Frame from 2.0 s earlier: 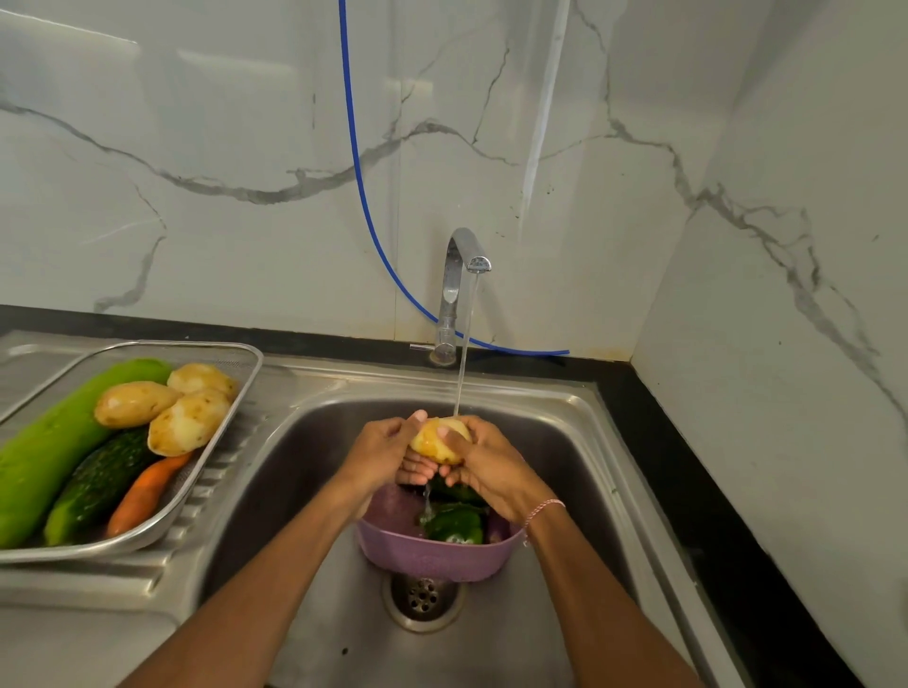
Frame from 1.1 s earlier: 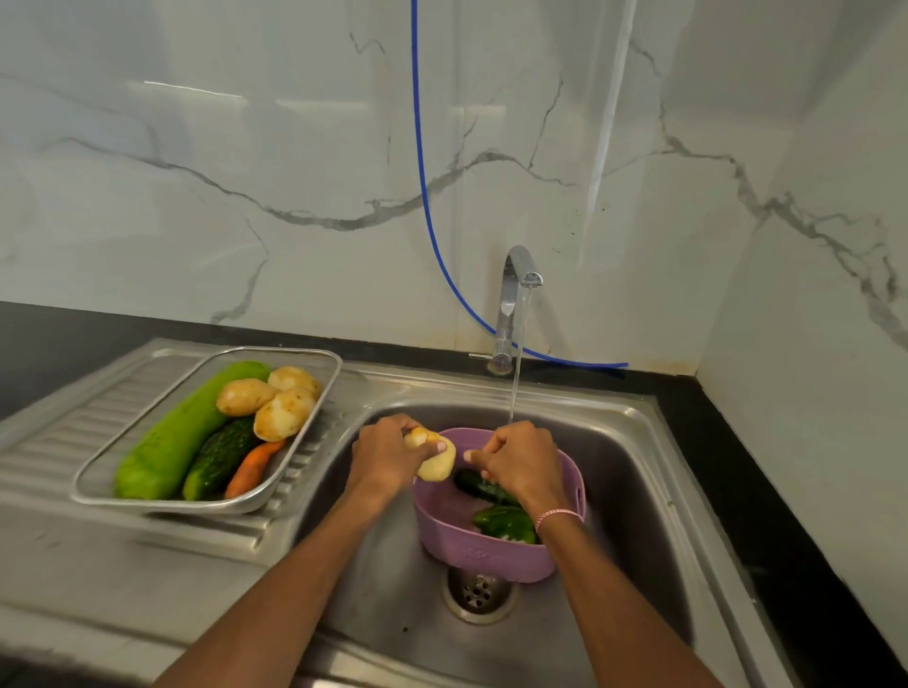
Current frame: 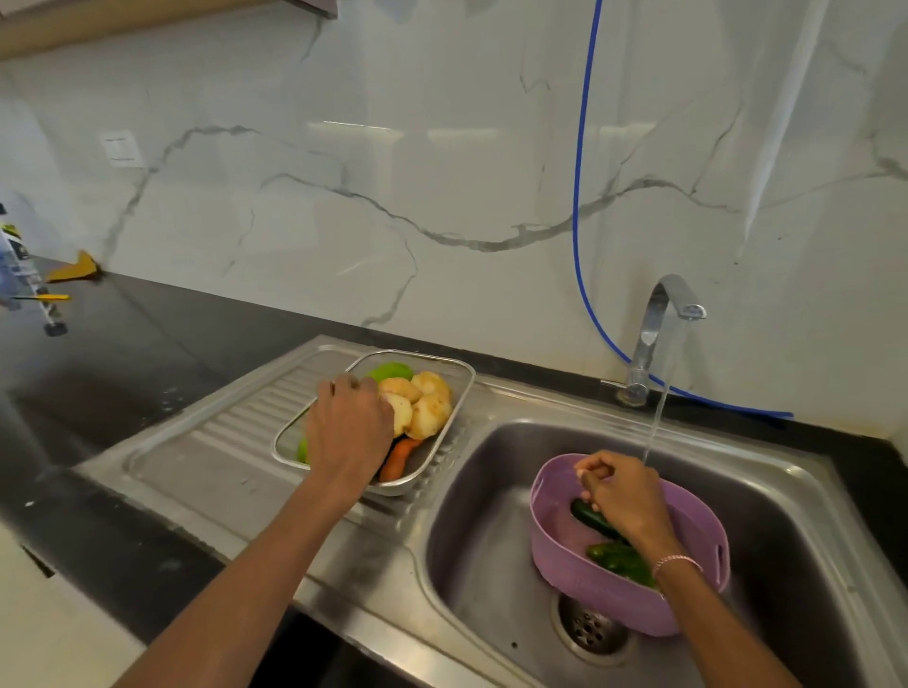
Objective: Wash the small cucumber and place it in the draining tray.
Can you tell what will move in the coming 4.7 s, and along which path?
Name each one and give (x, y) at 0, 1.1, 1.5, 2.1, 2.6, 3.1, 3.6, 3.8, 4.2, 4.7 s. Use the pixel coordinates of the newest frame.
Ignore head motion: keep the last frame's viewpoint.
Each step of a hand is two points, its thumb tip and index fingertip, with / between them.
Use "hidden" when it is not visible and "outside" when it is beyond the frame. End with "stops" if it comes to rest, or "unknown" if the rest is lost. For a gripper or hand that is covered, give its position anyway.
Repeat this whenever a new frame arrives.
small striped green cucumber: hidden hidden (600, 544) (617, 480) (631, 471) (636, 484) (625, 484) (624, 473) (639, 481) (620, 480)
left hand: (372, 400)/(367, 398) (589, 500)/(596, 506) (591, 495)/(595, 503) (615, 459)/(630, 470) (606, 451)/(614, 461) (648, 489)/(661, 471) (628, 450)/(637, 467) (627, 485)/(635, 453) (646, 473)/(651, 491) (614, 489)/(627, 466)
right hand: (584, 474)/(576, 474) (586, 555)/(593, 528) (586, 561)/(592, 527) (621, 466)/(617, 473) (631, 479)/(628, 460) (655, 446)/(644, 472) (636, 445)/(620, 457) (652, 453)/(634, 447) (656, 454)/(647, 470) (653, 461)/(634, 475)

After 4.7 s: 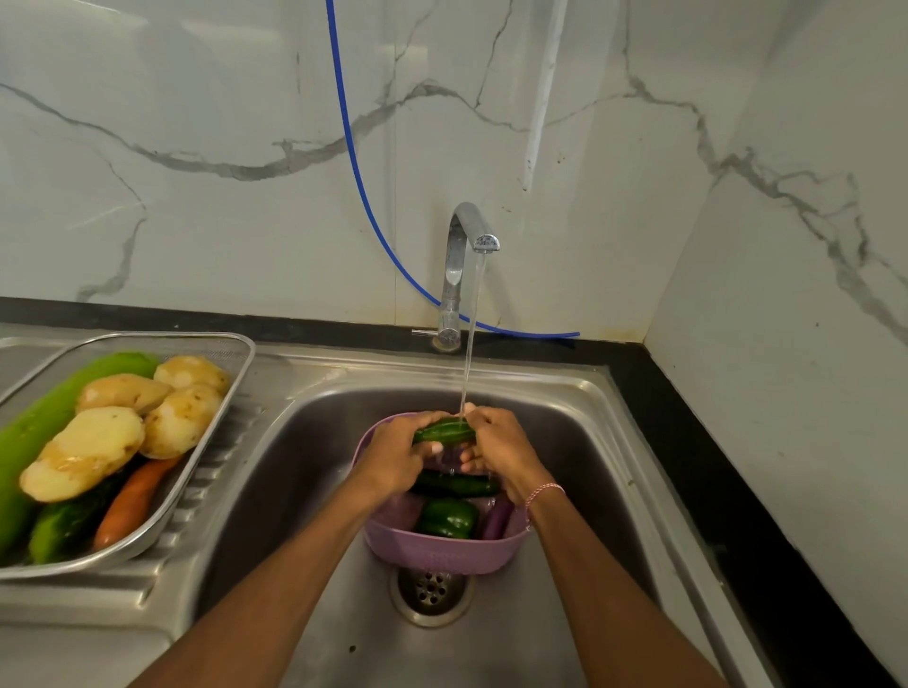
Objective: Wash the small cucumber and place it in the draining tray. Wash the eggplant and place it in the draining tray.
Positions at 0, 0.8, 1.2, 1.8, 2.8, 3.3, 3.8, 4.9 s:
small striped green cucumber: (444, 431) (422, 425) (391, 431) (224, 422) (150, 495) stops
long purple eggplant: (495, 519) (495, 519) (495, 519) (495, 519) (495, 519) (495, 519) (486, 537) (440, 412)
left hand: (438, 446)/(448, 417) (422, 426)/(418, 416) (392, 438)/(382, 415) (228, 436)/(211, 398) (377, 471)/(361, 450) (353, 488)/(353, 452) (369, 458)/(362, 423) (452, 410)/(443, 410)
right hand: (471, 406)/(456, 424) (480, 421)/(463, 427) (447, 398)/(444, 407) (341, 425)/(320, 424) (478, 464)/(477, 467) (482, 537)/(476, 503) (484, 524)/(476, 484) (448, 382)/(428, 406)

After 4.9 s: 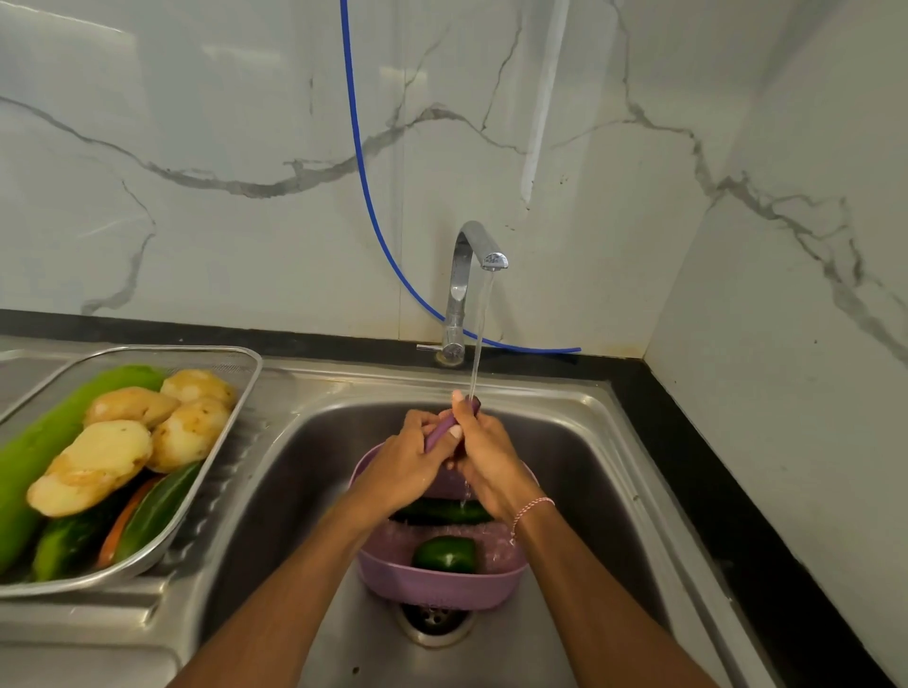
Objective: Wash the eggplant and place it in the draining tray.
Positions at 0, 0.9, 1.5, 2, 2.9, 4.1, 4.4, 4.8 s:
long purple eggplant: (447, 427) (457, 442) (456, 450) (459, 443) (466, 441) (457, 465) (418, 486) (297, 420)
left hand: (457, 425)/(448, 424) (444, 416)/(450, 398) (471, 475)/(451, 423) (456, 477)/(447, 414) (461, 458)/(454, 414) (452, 483)/(469, 446) (412, 485)/(422, 461) (281, 432)/(280, 396)
right hand: (453, 397)/(433, 420) (442, 438)/(442, 395) (454, 405)/(440, 406) (437, 438)/(448, 397) (467, 407)/(462, 415) (483, 421)/(474, 450) (455, 464)/(457, 469) (360, 436)/(352, 430)

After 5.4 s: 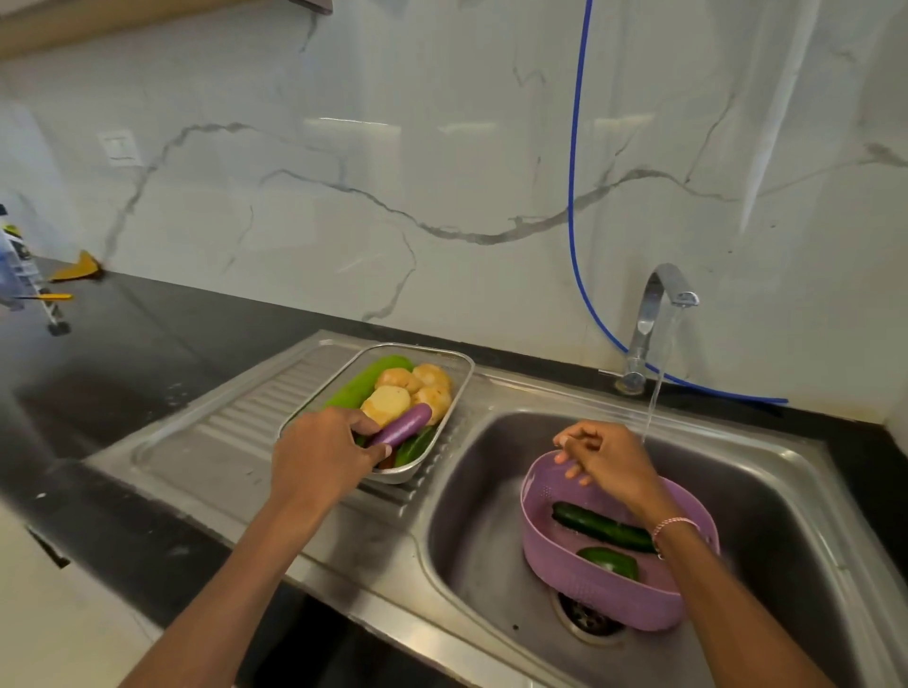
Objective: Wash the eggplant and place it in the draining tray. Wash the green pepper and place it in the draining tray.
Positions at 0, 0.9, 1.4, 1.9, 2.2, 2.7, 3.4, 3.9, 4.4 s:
green bell pepper: (609, 563) (608, 516) (629, 461) (623, 461) (625, 465) (618, 462) (618, 464) (634, 466) (636, 475)
left hand: (389, 438)/(375, 425) (598, 461)/(600, 467) (643, 461)/(635, 420) (619, 447)/(624, 427) (624, 454)/(631, 426) (608, 437)/(620, 423) (627, 454)/(618, 429) (643, 480)/(638, 434) (642, 494)/(639, 433)
right hand: (568, 443)/(559, 442) (596, 508)/(593, 488) (641, 431)/(636, 444) (632, 443)/(620, 441) (635, 434)/(629, 446) (621, 445)/(608, 438) (629, 445)/(610, 446) (653, 448)/(629, 454) (645, 441)/(634, 448)

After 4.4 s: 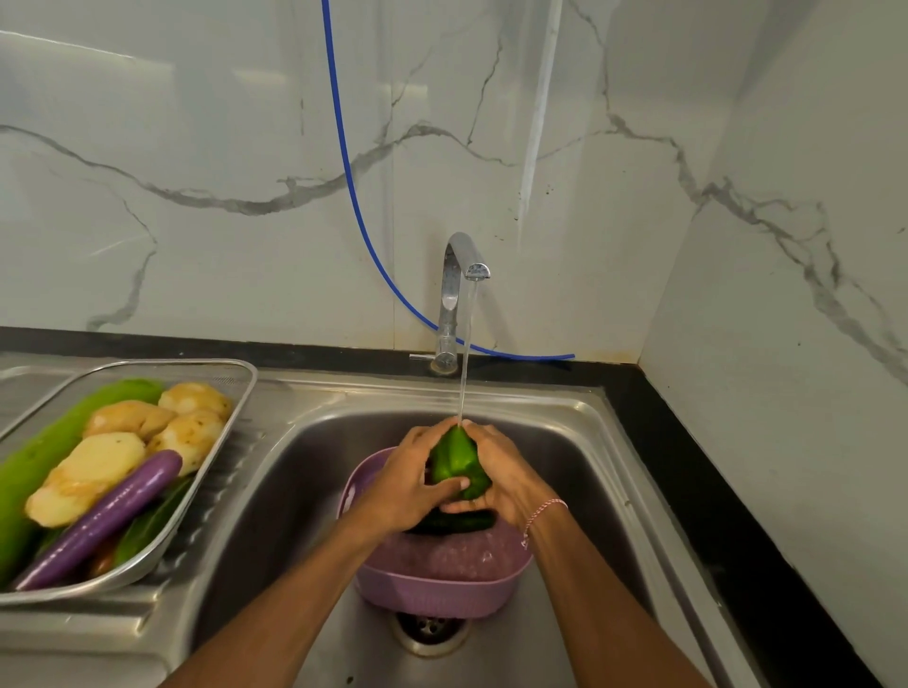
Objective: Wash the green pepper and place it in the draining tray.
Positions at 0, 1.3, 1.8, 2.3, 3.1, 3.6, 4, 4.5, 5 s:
green bell pepper: (458, 462) (451, 457) (441, 448) (436, 447) (444, 449) (438, 444) (449, 453) (446, 440) (436, 440)
left hand: (465, 483)/(456, 417) (463, 481)/(444, 415) (461, 454)/(437, 417) (451, 439)/(443, 423) (439, 431)/(443, 423) (426, 426)/(428, 422) (447, 446)/(444, 421) (445, 433)/(435, 397) (425, 423)/(430, 403)
right hand: (463, 424)/(454, 434) (456, 422)/(450, 424) (448, 419)/(436, 409) (444, 425)/(438, 425) (444, 419)/(439, 425) (437, 427)/(429, 419) (459, 408)/(450, 420) (450, 408)/(454, 419) (442, 420)/(434, 408)

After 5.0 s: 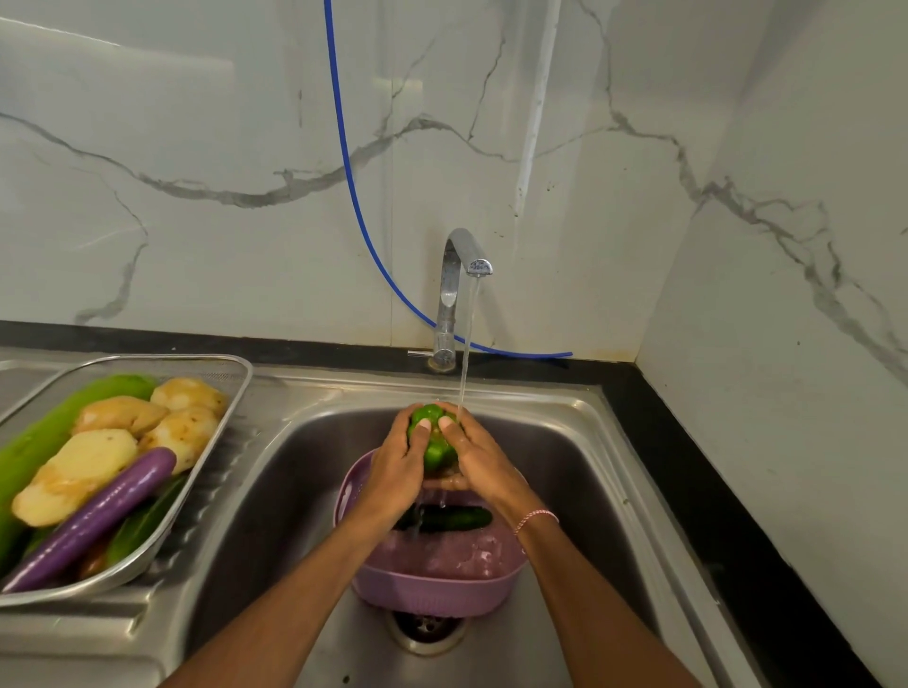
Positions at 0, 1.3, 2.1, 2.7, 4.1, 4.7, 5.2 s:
green bell pepper: (434, 438) (454, 464) (444, 443) (454, 443) (465, 475) (446, 463) (462, 463)
left hand: (424, 421)/(429, 401) (454, 482)/(454, 418) (452, 463)/(430, 403) (461, 454)/(447, 411) (459, 497)/(473, 433) (453, 482)/(444, 416) (448, 486)/(465, 415)
right hand: (441, 418)/(432, 406) (468, 427)/(444, 431) (473, 406)/(441, 409) (473, 409)/(450, 410) (472, 429)/(457, 437) (444, 444)/(429, 430) (468, 420)/(453, 419)

